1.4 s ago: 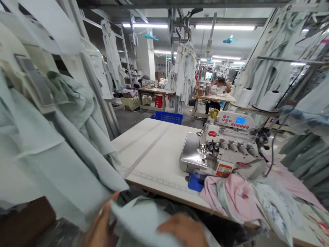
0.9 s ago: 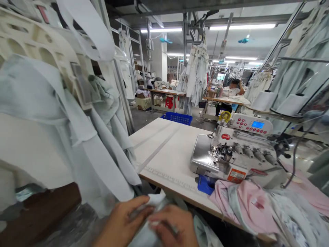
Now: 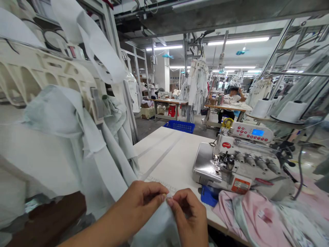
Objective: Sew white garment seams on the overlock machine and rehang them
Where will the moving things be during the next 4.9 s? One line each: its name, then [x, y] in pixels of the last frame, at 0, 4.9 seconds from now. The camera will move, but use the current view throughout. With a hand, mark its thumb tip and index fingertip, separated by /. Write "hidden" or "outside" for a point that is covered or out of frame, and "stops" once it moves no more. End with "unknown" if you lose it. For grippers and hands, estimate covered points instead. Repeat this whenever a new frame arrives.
white and pale green garment: [158, 226] [208, 177]
left hand: [168, 196]/[170, 204] [218, 169]/[217, 173]
right hand: [171, 198]/[172, 205] [215, 186]/[219, 187]

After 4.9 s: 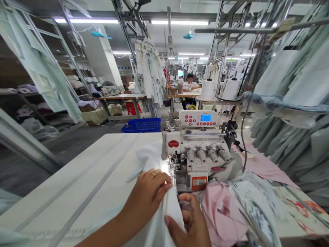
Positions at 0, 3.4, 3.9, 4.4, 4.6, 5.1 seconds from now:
white and pale green garment: [157, 202] hidden [127, 198] [118, 187] [122, 209] [116, 213]

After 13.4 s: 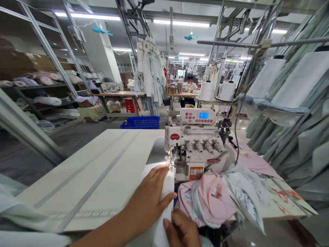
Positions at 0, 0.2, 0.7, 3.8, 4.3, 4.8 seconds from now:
white and pale green garment: [157, 209] [158, 207] [148, 198] [136, 184] [147, 192] [143, 187]
left hand: [173, 190]/[172, 169] [177, 174]/[169, 162] [139, 174]/[137, 175] [146, 117]/[143, 117] [135, 191]/[135, 168] [136, 148]/[141, 138]
right hand: [167, 219]/[165, 232] [167, 199]/[167, 212] [164, 216]/[158, 223] unknown

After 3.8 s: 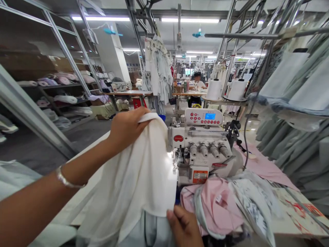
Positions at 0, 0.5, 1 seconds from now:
white and pale green garment: [136, 185] [148, 193] [144, 189]
left hand: [149, 117]/[147, 116] [137, 191]/[138, 168] [138, 148]/[143, 138]

